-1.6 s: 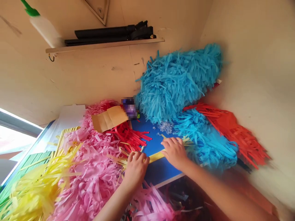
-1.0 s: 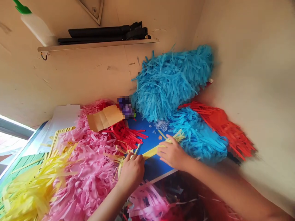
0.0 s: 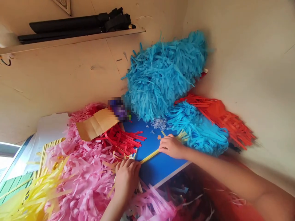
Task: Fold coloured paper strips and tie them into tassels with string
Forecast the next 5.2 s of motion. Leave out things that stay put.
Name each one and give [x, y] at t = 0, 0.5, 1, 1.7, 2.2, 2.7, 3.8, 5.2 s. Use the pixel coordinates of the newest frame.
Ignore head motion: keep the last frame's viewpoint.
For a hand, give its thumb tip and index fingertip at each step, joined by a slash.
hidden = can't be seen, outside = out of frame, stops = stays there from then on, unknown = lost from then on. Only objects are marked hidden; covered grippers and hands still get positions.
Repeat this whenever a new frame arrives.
yellow fringed paper strip: [149, 157] [149, 158] [147, 159] [149, 157] [148, 158] [150, 158] [148, 158] [148, 183]
left hand: [138, 163]/[140, 165] [137, 161]/[138, 167] [143, 164]/[146, 164] [143, 161]/[146, 164] [142, 163]/[146, 163] [141, 163]/[142, 166] [142, 165]/[150, 160] [141, 184]/[145, 185]
right hand: [159, 149]/[161, 151] [160, 148]/[162, 151] [150, 162]/[147, 155] [154, 153]/[157, 154] [152, 155]/[155, 158] [158, 152]/[160, 152] [153, 170]/[150, 157] [147, 192]/[151, 187]

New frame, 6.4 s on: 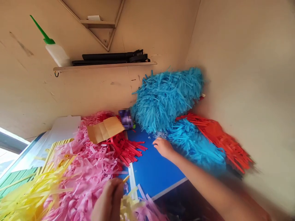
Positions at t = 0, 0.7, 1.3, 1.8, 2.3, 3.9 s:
yellow fringed paper strip: [126, 184] [147, 209] outside [145, 220] outside outside
left hand: [126, 188]/[120, 188] [145, 205]/[146, 208] [146, 218]/[148, 219] [148, 220]/outside outside unknown
right hand: [156, 146]/[153, 145] [149, 203]/[149, 200] [154, 212]/[152, 213] [156, 217]/[154, 220] outside outside

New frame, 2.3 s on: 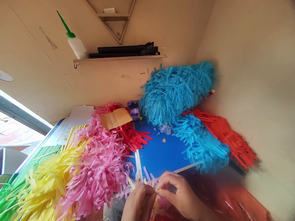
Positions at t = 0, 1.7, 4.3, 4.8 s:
yellow fringed paper strip: [155, 195] [163, 198] hidden hidden
right hand: [158, 191]/[158, 192] [169, 192]/[162, 193] unknown

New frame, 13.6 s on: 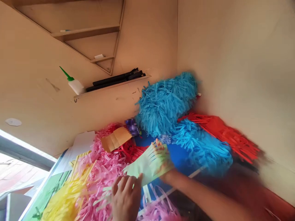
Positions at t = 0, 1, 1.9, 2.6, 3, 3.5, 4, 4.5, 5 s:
green fringed paper strip: [144, 167] [156, 174] [162, 175] [162, 174] [165, 170] [163, 170] [162, 169] [161, 172] [161, 173]
left hand: [141, 177]/[142, 177] [142, 189]/[147, 178] [155, 171]/[153, 178] [154, 172]/[153, 179] [153, 178]/[160, 179] [155, 177]/[160, 176] [155, 175]/[158, 176] [153, 177]/[155, 179] [153, 173]/[151, 181]

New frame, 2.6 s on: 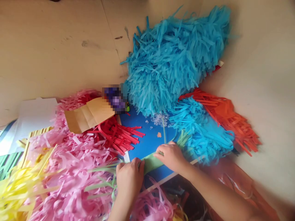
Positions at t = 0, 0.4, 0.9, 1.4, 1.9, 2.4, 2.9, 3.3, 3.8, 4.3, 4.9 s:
left hand: [141, 160]/[139, 166] [139, 169]/[148, 169] [142, 170]/[148, 167] [143, 167]/[147, 166] [140, 168]/[142, 169] [139, 162]/[137, 170] [139, 162]/[136, 167] [140, 171]/[146, 168] [139, 168]/[144, 165] [137, 166]/[141, 165] [135, 167]/[135, 170]
right hand: [155, 153]/[160, 156] [162, 150]/[163, 150] [162, 159]/[163, 163] [162, 160]/[160, 162] [158, 159]/[160, 160] [157, 156]/[161, 157] [158, 155]/[163, 156] [151, 181]/[148, 159] [157, 164]/[160, 166] [154, 162]/[155, 161] [159, 154]/[161, 156]

